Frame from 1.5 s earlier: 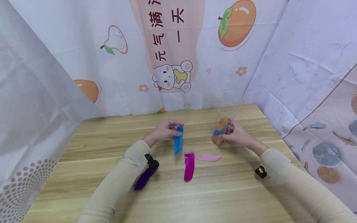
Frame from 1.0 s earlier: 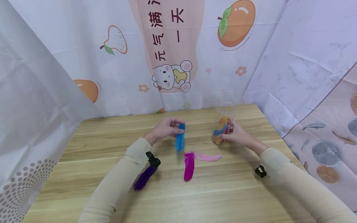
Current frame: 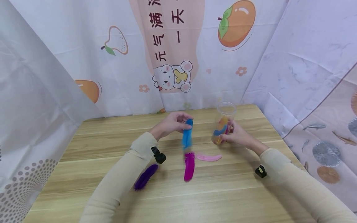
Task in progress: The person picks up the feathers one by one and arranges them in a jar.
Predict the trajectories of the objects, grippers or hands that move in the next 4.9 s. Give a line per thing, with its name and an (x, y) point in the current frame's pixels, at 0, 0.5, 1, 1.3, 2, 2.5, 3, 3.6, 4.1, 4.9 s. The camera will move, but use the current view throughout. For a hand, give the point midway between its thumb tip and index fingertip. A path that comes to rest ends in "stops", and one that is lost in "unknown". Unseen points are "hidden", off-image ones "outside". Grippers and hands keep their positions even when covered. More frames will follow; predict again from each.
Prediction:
blue feather: (187, 134) (190, 133) (196, 129) (199, 129) (205, 125) (208, 124) (212, 119) (212, 119) (214, 118) (222, 103)
left hand: (191, 123) (193, 122) (198, 118) (201, 118) (206, 113) (211, 111) (214, 107) (215, 107) (218, 105) (225, 90)

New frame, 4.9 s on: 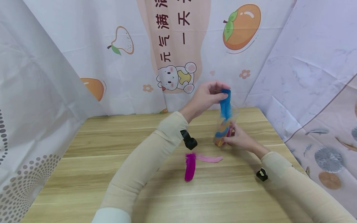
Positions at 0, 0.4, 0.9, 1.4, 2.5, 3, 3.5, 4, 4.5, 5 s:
blue feather: (225, 105) (229, 100) (228, 104) (227, 108) (226, 113) (222, 128) stops
left hand: (229, 91) (233, 87) (234, 93) (233, 98) (233, 105) (233, 105) (231, 106) (224, 109) (219, 119) (214, 141)

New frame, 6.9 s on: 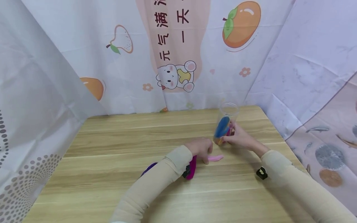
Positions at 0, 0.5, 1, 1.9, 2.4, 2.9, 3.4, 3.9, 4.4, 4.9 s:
light pink feather: (210, 159) (210, 159) (210, 160) (210, 159) (210, 161) (212, 161) (213, 156) (213, 153) stops

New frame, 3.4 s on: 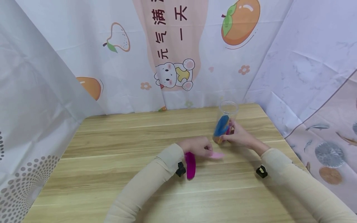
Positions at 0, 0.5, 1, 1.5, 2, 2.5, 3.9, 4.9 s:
light pink feather: (213, 155) (213, 152) (213, 152) (213, 150) (213, 151) (212, 145) (213, 137) (213, 135)
left hand: (209, 157) (209, 154) (210, 155) (210, 152) (210, 153) (211, 148) (216, 139) (216, 136)

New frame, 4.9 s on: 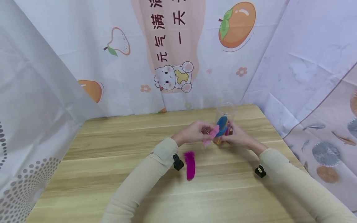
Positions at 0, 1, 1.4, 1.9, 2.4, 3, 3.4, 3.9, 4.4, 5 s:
light pink feather: (212, 135) (213, 133) (215, 131) (217, 128) (219, 123) (220, 113) (221, 111) (221, 107) (224, 103) (225, 100)
left hand: (215, 137) (216, 133) (219, 132) (220, 127) (222, 121) (223, 111) (223, 107) (224, 105) (228, 101) (227, 99)

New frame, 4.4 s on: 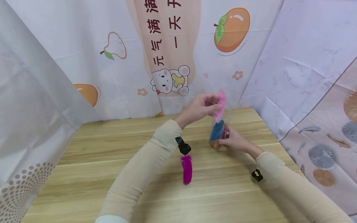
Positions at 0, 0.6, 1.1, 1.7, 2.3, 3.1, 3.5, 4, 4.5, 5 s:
light pink feather: (220, 106) (220, 103) (220, 99) (222, 104) (222, 108) (221, 108) (220, 110) (217, 130) stops
left hand: (224, 104) (222, 102) (222, 98) (225, 102) (225, 105) (226, 106) (225, 106) (225, 106) (225, 107) (216, 114)

